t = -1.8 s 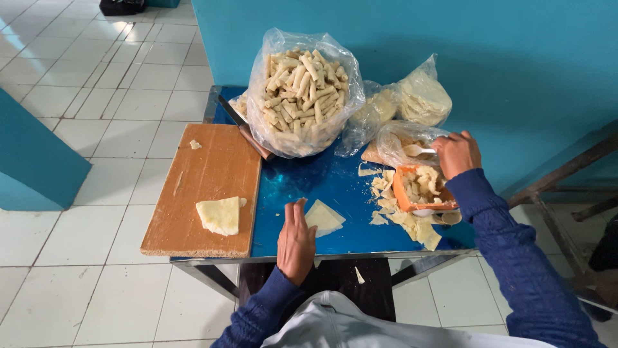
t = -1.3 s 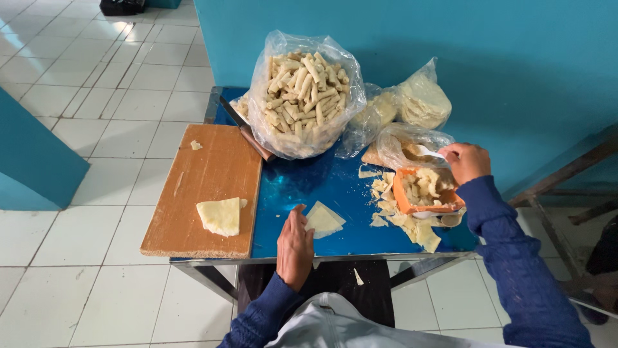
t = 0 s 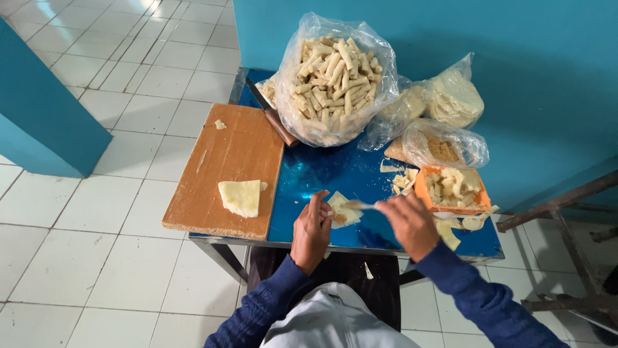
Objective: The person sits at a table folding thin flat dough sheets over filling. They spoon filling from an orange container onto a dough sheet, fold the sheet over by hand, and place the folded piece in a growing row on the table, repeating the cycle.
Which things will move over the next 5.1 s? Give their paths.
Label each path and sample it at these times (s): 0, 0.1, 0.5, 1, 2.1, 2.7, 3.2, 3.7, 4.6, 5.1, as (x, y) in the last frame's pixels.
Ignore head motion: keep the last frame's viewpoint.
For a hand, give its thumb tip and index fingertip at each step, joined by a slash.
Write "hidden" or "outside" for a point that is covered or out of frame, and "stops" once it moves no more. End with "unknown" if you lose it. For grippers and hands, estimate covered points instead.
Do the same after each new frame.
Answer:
white plastic spoon: (365, 206) (389, 186) (451, 154) stops
thin dough wrapper: (343, 211) (343, 211) (343, 211) (343, 211) (338, 209) (339, 207) (338, 205) (335, 205) (335, 201) (336, 193)
left hand: (331, 216)/(327, 193) (329, 217)/(325, 193) (322, 215)/(320, 194) (326, 217)/(319, 210) (340, 233)/(337, 214) (333, 209)/(332, 207) (334, 209)/(333, 207) (331, 216)/(332, 206) (331, 206)/(330, 197) (329, 191)/(331, 186)
right hand: (387, 209)/(380, 202) (413, 192)/(406, 187) (467, 144)/(472, 147) (359, 213)/(363, 208) (351, 216)/(351, 212) (348, 216)/(342, 207) (342, 210)/(345, 205) (340, 210)/(339, 204) (342, 203)/(343, 196) (345, 200)/(341, 191)

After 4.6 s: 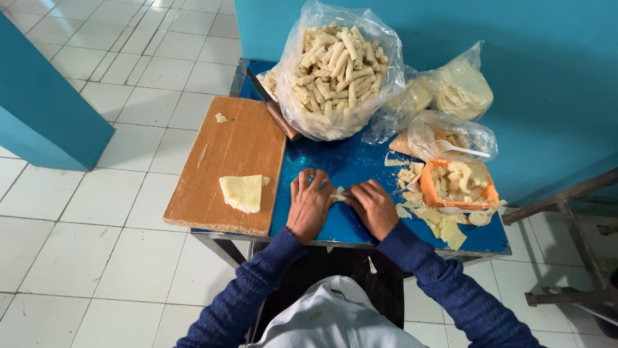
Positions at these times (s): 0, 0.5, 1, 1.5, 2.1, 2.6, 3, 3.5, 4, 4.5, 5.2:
thin dough wrapper: (339, 195) (339, 187) (327, 187) (339, 112) hidden hidden hidden hidden hidden hidden hidden
stack of dough sheets: (242, 191) (242, 191) (242, 191) (246, 193) (320, 196) (337, 195) (338, 202) (324, 200) (331, 200) (335, 204) (340, 211)
thin dough sheet: hidden hidden hidden hidden hidden hidden hidden (376, 174) (355, 171) stops
left hand: (335, 200)/(333, 190) (333, 185)/(335, 180) (245, 184)/(223, 174) (242, 186)/(227, 179) (309, 183)/(301, 171) (324, 199)/(335, 185) (336, 201)/(340, 194) (315, 202)/(316, 196) (315, 205)/(327, 193) (328, 206)/(337, 199) (342, 213)/(341, 204)
right hand: (346, 197)/(346, 190) (348, 194)/(345, 184) (331, 188)/(326, 181) (351, 120)/(345, 108) (325, 191)/(320, 163) (338, 209)/(342, 194) (351, 198)/(348, 198) (388, 165)/(383, 162) (357, 190)/(352, 182) (347, 205)/(344, 205) (347, 210)/(343, 213)

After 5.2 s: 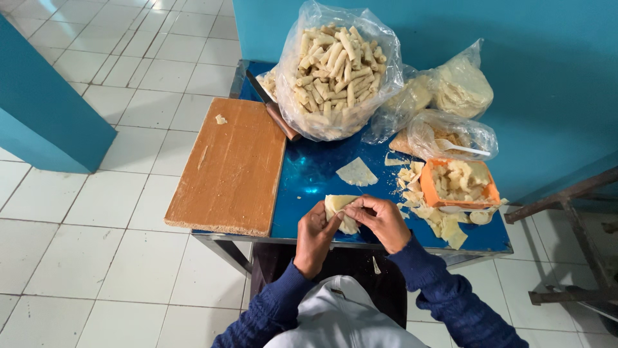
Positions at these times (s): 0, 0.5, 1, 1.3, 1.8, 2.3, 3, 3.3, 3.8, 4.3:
stack of dough sheets: (341, 211) (342, 211) (330, 212) (324, 207) (332, 205) (332, 206) (335, 207) (345, 211) (346, 215) (348, 218)
thin dough sheet: hidden hidden (377, 176) (356, 174) stops
left hand: (343, 213)/(342, 204) (340, 213)/(343, 207) (321, 213)/(328, 205) (311, 210)/(323, 201) (322, 210)/(321, 212) (322, 211)/(321, 213) (325, 214)/(323, 215) (341, 215)/(336, 215) (347, 218)/(339, 216) (341, 217)/(339, 220)
right hand: (348, 211)/(344, 213) (354, 208)/(348, 210) (394, 168)/(390, 168) (361, 182)/(359, 178) (348, 206)/(349, 194) (360, 197)/(354, 194) (385, 185)/(379, 181) (369, 203)/(361, 205) (354, 220)/(356, 219) (351, 221)/(353, 223)

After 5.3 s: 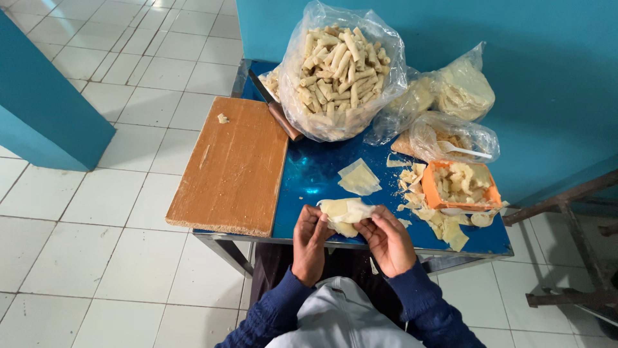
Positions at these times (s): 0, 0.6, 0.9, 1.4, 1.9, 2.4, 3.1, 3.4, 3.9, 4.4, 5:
stack of dough sheets: (339, 216) (324, 212) (321, 211) (325, 209) (330, 213) (323, 214) (331, 211) (333, 210) (334, 218) (327, 211) (319, 207)
thin dough sheet: (359, 210) (384, 199) (363, 178) (360, 185) stops
thin dough sheet: hidden hidden hidden hidden (335, 210) (374, 169) (361, 190) stops
thin dough sheet: hidden hidden hidden hidden hidden hidden hidden hidden hidden (383, 191) (361, 198)
left hand: (325, 215)/(326, 219) (305, 214)/(307, 218) (302, 214)/(306, 218) (309, 215)/(312, 217) (318, 216)/(320, 219) (301, 214)/(304, 218) (312, 213)/(316, 215) (320, 215)/(324, 216) (332, 218)/(322, 213) (310, 214)/(307, 212) (298, 217)/(298, 209)
right hand: (377, 216)/(374, 215) (408, 190)/(397, 189) (375, 177)/(375, 173) (360, 203)/(355, 185) (345, 212)/(342, 210) (381, 177)/(378, 173) (355, 213)/(354, 204) (336, 214)/(339, 209) (344, 216)/(345, 214) (394, 194)/(394, 190) (362, 212)/(356, 204)

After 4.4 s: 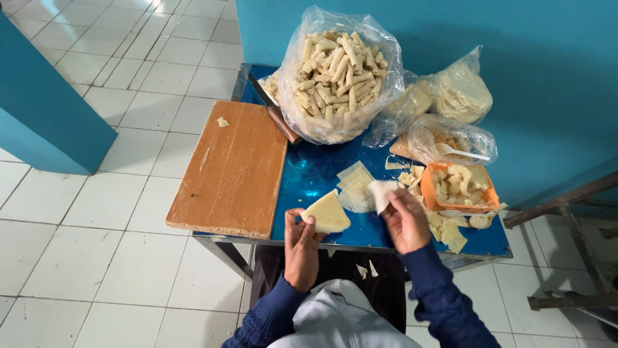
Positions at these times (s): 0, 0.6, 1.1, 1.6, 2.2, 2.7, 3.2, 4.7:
stack of dough sheets: (326, 214) (318, 210) (331, 209) (339, 217) (342, 220) (341, 214) (344, 208) (314, 209)
thin dough sheet: (382, 193) (360, 200) stops
left hand: (309, 217)/(307, 214) (297, 220)/(297, 212) (320, 216)/(319, 213) (337, 218)/(332, 213) (338, 217)/(334, 217) (337, 215)/(334, 212) (341, 216)/(338, 214) (291, 215)/(296, 213)
right hand: (394, 196)/(394, 192) (362, 215)/(356, 206) (334, 221)/(338, 213) (346, 217)/(343, 213) (349, 215)/(345, 218) (360, 209)/(356, 211) (352, 215)/(350, 217) (391, 197)/(391, 191)

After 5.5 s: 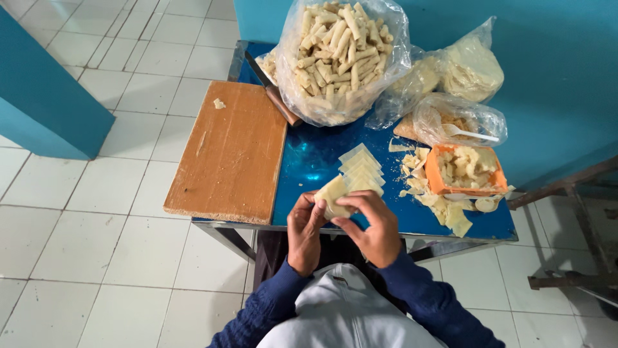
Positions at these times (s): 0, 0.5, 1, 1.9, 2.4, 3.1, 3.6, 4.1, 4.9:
stack of dough sheets: (334, 196) (335, 199) (314, 197) (316, 197) (321, 198) (342, 201) (339, 206) (343, 203) (348, 208)
thin dough sheet: hidden (357, 190) (373, 185) (362, 195) (362, 195) hidden hidden hidden hidden
thin dough sheet: hidden hidden hidden (394, 179) (359, 200) hidden hidden hidden hidden
left hand: (321, 201)/(326, 200) (315, 197)/(321, 203) (293, 199)/(299, 202) (295, 199)/(301, 202) (300, 198)/(307, 202) (342, 206)/(334, 199) (344, 205)/(337, 200) (347, 208)/(343, 204) (345, 211)/(343, 211)
right hand: (337, 219)/(343, 203) (375, 196)/(374, 192) (388, 193)/(389, 191) (401, 180)/(401, 177) (352, 215)/(355, 202) (352, 204)/(349, 203) (357, 204)/(352, 206) (355, 210)/(356, 206) (357, 208)/(358, 202)

